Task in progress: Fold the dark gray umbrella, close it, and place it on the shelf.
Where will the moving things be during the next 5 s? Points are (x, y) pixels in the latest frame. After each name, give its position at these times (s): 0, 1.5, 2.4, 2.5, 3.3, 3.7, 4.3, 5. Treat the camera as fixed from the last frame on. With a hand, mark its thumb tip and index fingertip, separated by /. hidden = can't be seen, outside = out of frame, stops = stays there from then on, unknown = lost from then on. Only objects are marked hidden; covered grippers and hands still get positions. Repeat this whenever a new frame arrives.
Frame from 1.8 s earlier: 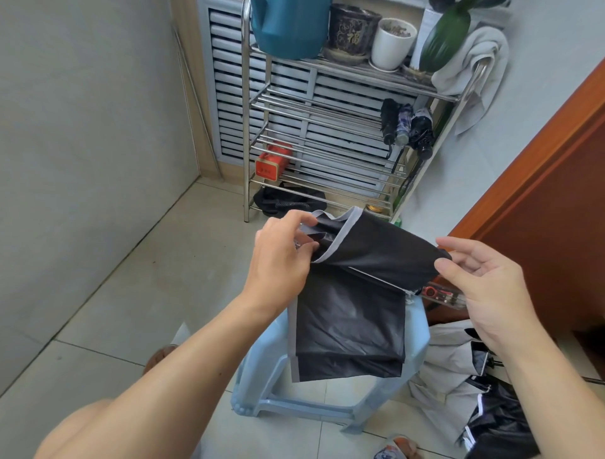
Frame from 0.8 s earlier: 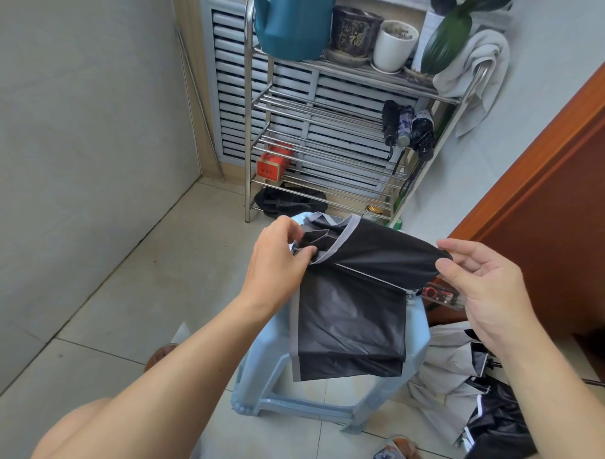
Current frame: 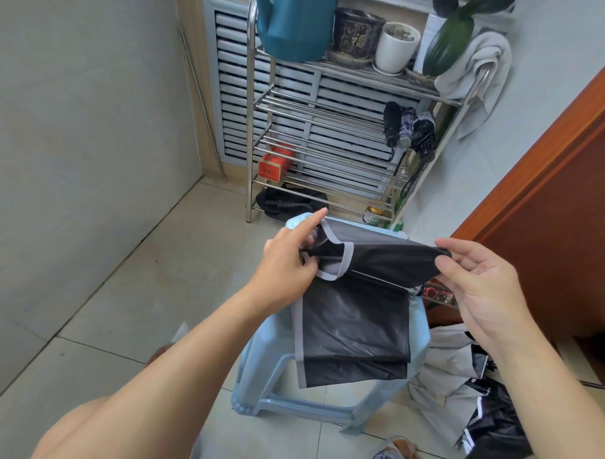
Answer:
dark gray folding umbrella: (359, 279) (364, 281) (364, 286) (364, 288) (357, 290) (371, 243) (359, 248) (368, 302)
left hand: (307, 258)/(325, 206) (325, 244)/(322, 218) (308, 256)/(315, 261) (308, 256)/(315, 260) (308, 297)/(320, 298) (266, 275)/(288, 272) (328, 325)/(327, 302) (270, 296)/(285, 282)
right hand: (447, 261)/(436, 240) (449, 255)/(444, 239) (421, 285)/(426, 239) (418, 279)/(419, 254) (433, 303)/(425, 276) (425, 313)/(440, 304) (366, 303)/(349, 300) (381, 243)/(387, 250)

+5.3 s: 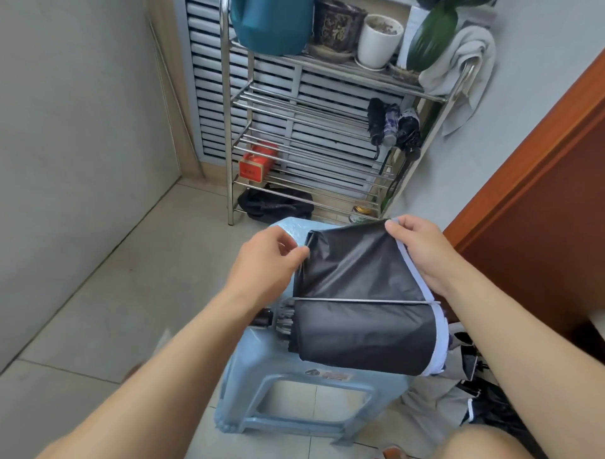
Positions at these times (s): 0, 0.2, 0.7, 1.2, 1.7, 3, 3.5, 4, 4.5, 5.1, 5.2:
dark gray folding umbrella: (359, 312) (360, 310) (362, 308) (360, 307) (355, 312) (347, 282) (347, 298) (337, 289) (343, 290) (332, 294) (332, 296)
left hand: (305, 245)/(296, 251) (313, 237)/(298, 242) (311, 232)/(308, 242) (313, 220)/(305, 229) (287, 236)/(292, 232) (251, 301)/(251, 293) (226, 290)/(244, 276) (215, 283)/(228, 265) (221, 292)/(231, 283) (231, 296)/(237, 288) (229, 302)/(232, 295)
right hand: (384, 222)/(381, 233) (388, 212)/(387, 222) (392, 209)/(391, 218) (391, 210)/(387, 220) (370, 238)/(387, 255) (424, 270)/(410, 274) (447, 260)/(430, 264) (427, 259)/(414, 248) (438, 253)/(420, 250) (422, 258)/(403, 256) (422, 256)/(401, 257)

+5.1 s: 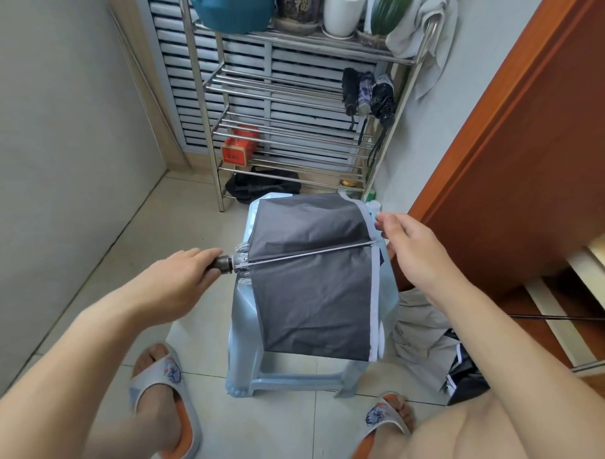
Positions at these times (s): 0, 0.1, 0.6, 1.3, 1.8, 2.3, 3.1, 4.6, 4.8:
dark gray folding umbrella: (310, 256) (310, 257) (319, 262) (322, 271) (323, 270) (293, 225) (292, 222) (293, 205) (303, 180)
left hand: (218, 267)/(224, 260) (218, 272)/(219, 266) (226, 277)/(231, 264) (232, 278)/(241, 259) (230, 282)/(242, 259) (220, 260)/(220, 244) (215, 265)/(206, 251) (248, 255)/(221, 258) (247, 246)/(244, 256)
right hand: (388, 212)/(374, 214) (387, 211)/(372, 215) (377, 219)/(370, 210) (330, 243)/(336, 237) (327, 239)/(331, 235) (361, 260)/(360, 240) (334, 282)/(351, 286) (382, 229)/(381, 244) (392, 211)/(391, 226)

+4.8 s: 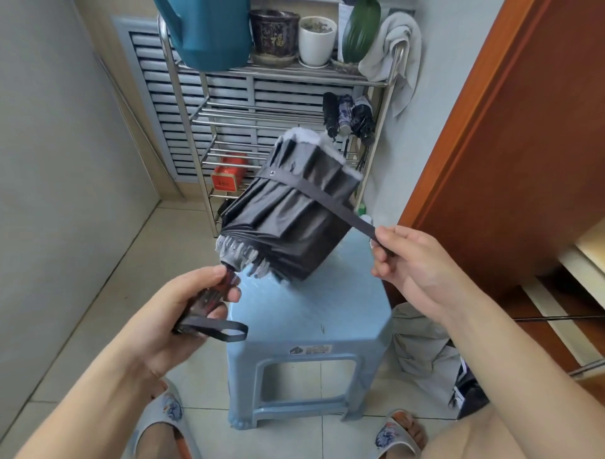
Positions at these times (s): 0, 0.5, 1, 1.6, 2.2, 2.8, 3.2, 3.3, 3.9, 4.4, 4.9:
dark gray folding umbrella: (284, 208) (302, 269) (304, 260) (303, 267) (303, 271) stops
left hand: (231, 278)/(232, 286) (268, 320)/(246, 312) (255, 299)/(257, 310) (255, 305)/(240, 308) (274, 285)/(272, 272) (269, 279)/(270, 284) (274, 291)/(266, 286) (276, 290)/(267, 280) (277, 283)/(275, 284) (276, 280)/(279, 286) (273, 288)/(273, 287)
right hand: (373, 230)/(373, 244) (354, 275)/(357, 285) (350, 258)/(354, 269) (332, 277)/(336, 288) (350, 245)/(351, 259) (351, 256)/(358, 269) (359, 248)/(357, 257) (359, 249)/(360, 253) (361, 248)/(361, 247) (365, 248)/(367, 246) (319, 256)/(333, 265)

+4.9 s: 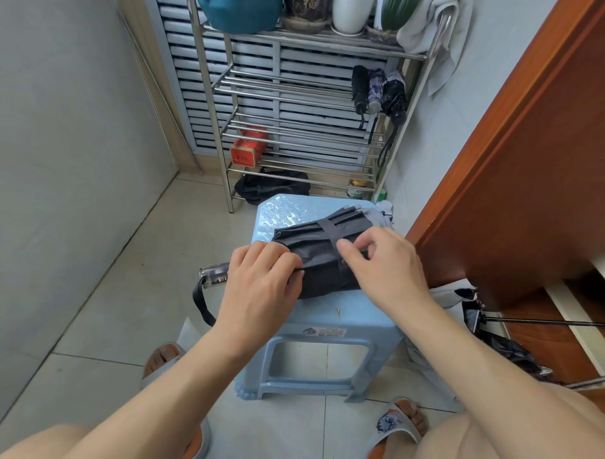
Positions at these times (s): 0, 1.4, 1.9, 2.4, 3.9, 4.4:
dark gray folding umbrella: (323, 254) (327, 253) (329, 255) (318, 254) (334, 258) (336, 254)
left hand: (291, 266)/(291, 266) (299, 262)/(297, 246) (295, 260)/(292, 275) (297, 273)/(299, 276) (295, 253)/(296, 255) (299, 256)/(302, 252)
right hand: (342, 238)/(356, 248) (387, 240)/(382, 241) (391, 238)/(386, 238) (316, 251)/(322, 228) (348, 251)/(363, 246) (378, 216)/(381, 229)

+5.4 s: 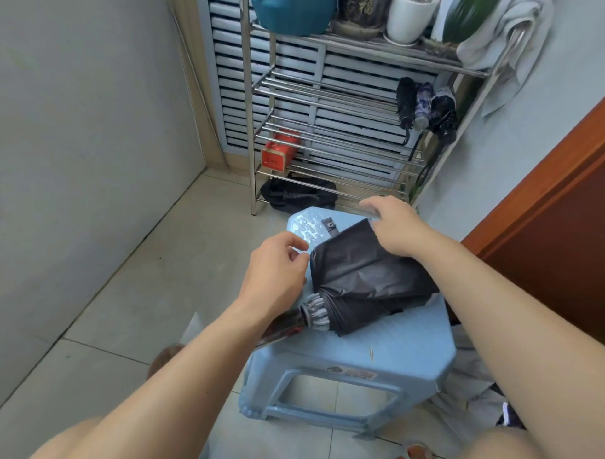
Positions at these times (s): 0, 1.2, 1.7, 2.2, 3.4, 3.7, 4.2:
left hand: (299, 252)/(306, 249) (290, 246)/(294, 256) (327, 252)/(315, 244) (327, 262)/(338, 232) (296, 237)/(307, 247) (323, 242)/(319, 249) (320, 228)/(319, 242)
right hand: (383, 222)/(361, 203) (381, 220)/(375, 228) (378, 217)/(372, 220) (380, 215)/(372, 218) (382, 213)/(374, 215) (381, 214)/(374, 214) (404, 196)/(395, 192)

